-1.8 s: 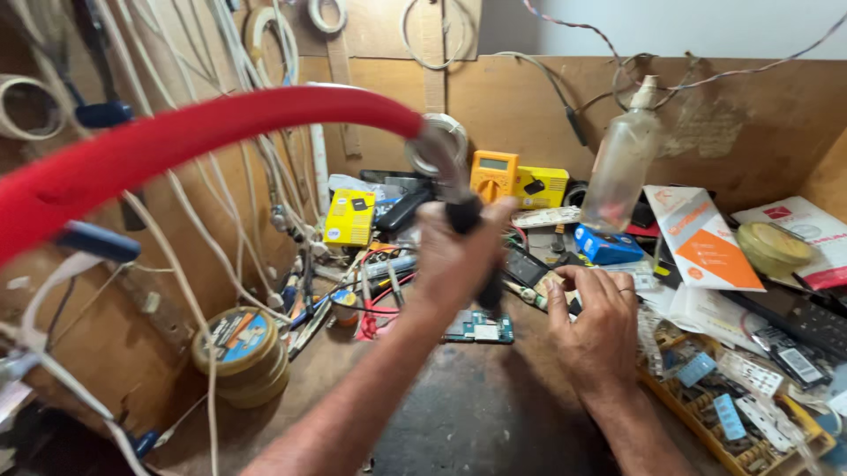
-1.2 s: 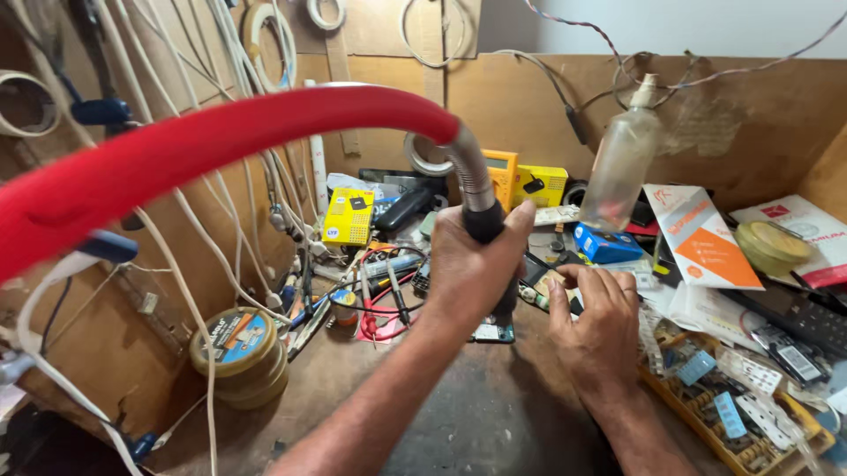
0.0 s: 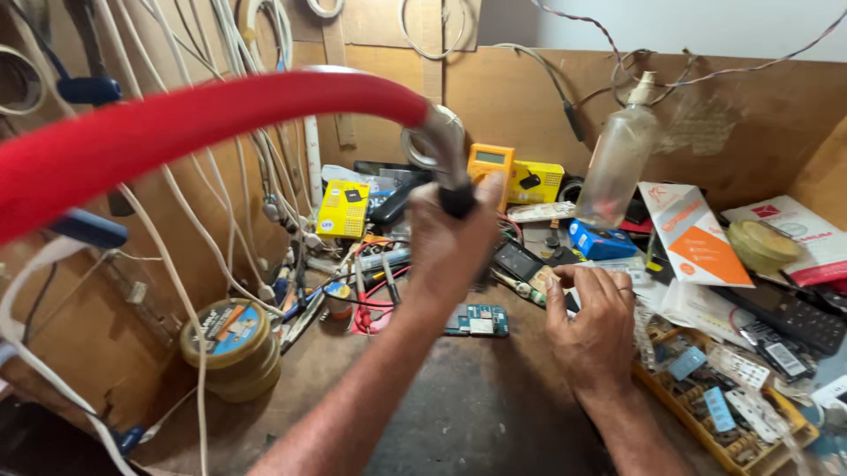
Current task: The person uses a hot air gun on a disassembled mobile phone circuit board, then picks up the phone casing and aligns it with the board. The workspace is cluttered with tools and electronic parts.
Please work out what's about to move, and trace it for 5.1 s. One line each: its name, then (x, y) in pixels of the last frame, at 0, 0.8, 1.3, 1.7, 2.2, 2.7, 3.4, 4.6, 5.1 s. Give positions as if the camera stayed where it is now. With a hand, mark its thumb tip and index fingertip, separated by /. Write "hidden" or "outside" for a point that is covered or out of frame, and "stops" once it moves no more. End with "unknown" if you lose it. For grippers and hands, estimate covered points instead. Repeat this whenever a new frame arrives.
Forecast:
hot air gun with red hose: (457, 202) (458, 208) (461, 204) (444, 202) (444, 192) (458, 192) (440, 182) (475, 180) (504, 177)
blue phone circuit board: (467, 320) (467, 320) (467, 320) (467, 320) (467, 320) (467, 320) (471, 317) (486, 317) (486, 317)
left hand: (500, 175)/(492, 222) (498, 181)/(494, 226) (502, 186)/(496, 226) (483, 197)/(475, 232) (484, 189)/(475, 228) (499, 191)/(493, 227) (487, 176)/(476, 210) (517, 175)/(520, 204) (546, 174)/(540, 213)
right hand: (550, 281)/(558, 278) (555, 280)/(561, 277) (554, 277)/(562, 272) (555, 279)/(564, 272) (552, 278)/(562, 273) (555, 280)/(561, 274) (497, 331)/(498, 288) (546, 281)/(562, 263) (563, 270)/(586, 255)

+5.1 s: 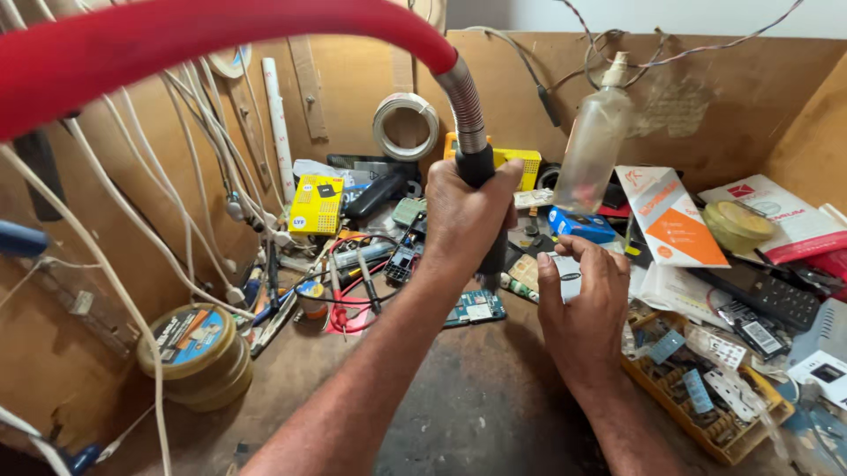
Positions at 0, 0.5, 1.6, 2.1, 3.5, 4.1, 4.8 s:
hot air gun with red hose: (475, 165) (476, 163) (456, 168) (450, 167) (439, 171) (446, 175) (491, 177)
left hand: (518, 160)/(514, 200) (520, 159)/(514, 194) (497, 155)/(494, 191) (493, 150)/(490, 184) (485, 162)/(482, 196) (490, 173)/(488, 206) (538, 174)/(531, 207)
right hand: (540, 259)/(563, 242) (560, 252)/(602, 226) (558, 253)/(593, 232) stops

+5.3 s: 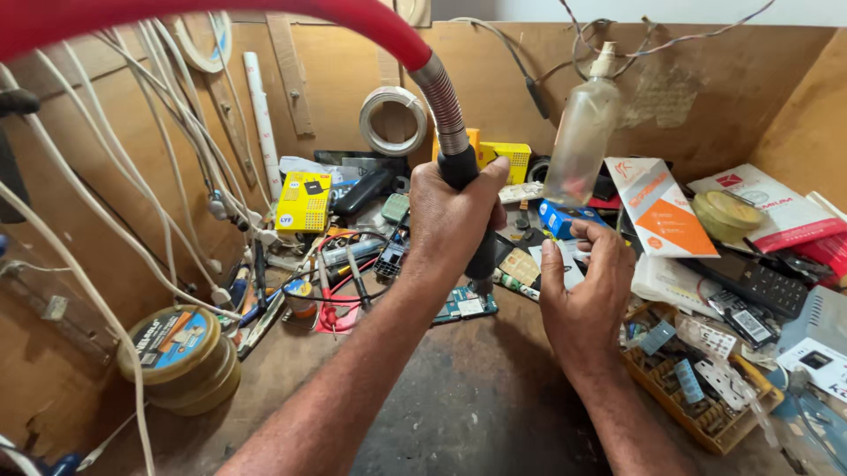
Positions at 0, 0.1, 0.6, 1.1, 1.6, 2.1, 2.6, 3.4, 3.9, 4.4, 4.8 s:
hot air gun with red hose: (458, 168) (444, 163) (432, 162) (437, 166) (456, 162) (441, 164) (429, 162) (417, 164) (428, 166) stops
left hand: (501, 163)/(501, 197) (487, 149)/(486, 186) (479, 153)/(477, 187) (485, 157)/(480, 194) (502, 158)/(495, 194) (486, 157)/(486, 187) (473, 148)/(473, 178) (460, 154)/(460, 191) (477, 150)/(474, 191) (489, 156)/(481, 193) (481, 148)/(478, 184)

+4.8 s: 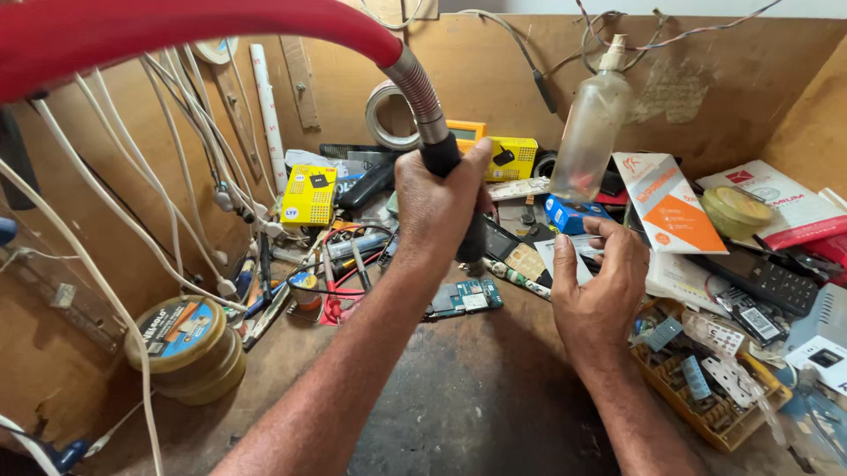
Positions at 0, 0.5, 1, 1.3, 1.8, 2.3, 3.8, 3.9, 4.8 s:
hot air gun with red hose: (441, 155) (434, 152) (433, 154) (437, 156) (436, 156) (437, 158) (409, 153) (411, 157) (420, 154)
left hand: (489, 139)/(486, 175) (482, 135)/(484, 164) (482, 134)/(484, 167) (484, 145)/(484, 173) (482, 146)/(484, 171) (484, 146)/(483, 180) (452, 141)/(448, 174) (459, 144)/(454, 183) (463, 137)/(452, 173)

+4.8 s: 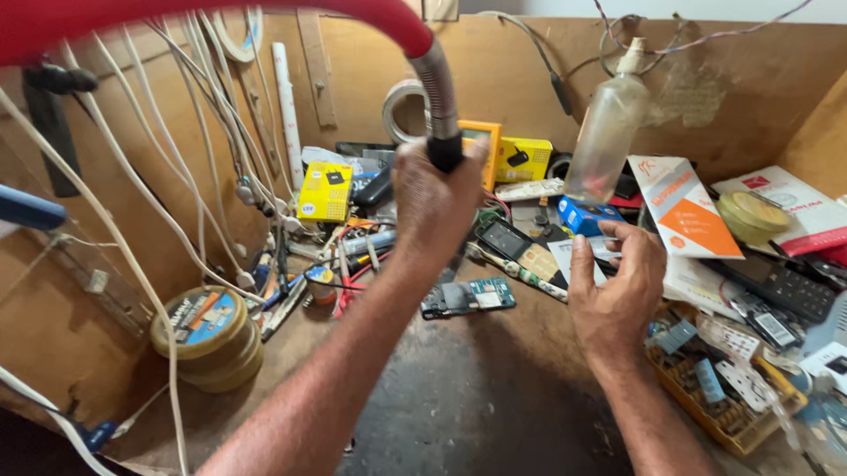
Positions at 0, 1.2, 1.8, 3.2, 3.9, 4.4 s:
hot air gun with red hose: (443, 152) (479, 150) (470, 151) (463, 154) (472, 155) (472, 161)
left hand: (486, 137)/(473, 172) (527, 144)/(520, 176) (513, 140)/(509, 173) (507, 137)/(503, 175) (519, 146)/(513, 183) (519, 151)/(514, 185)

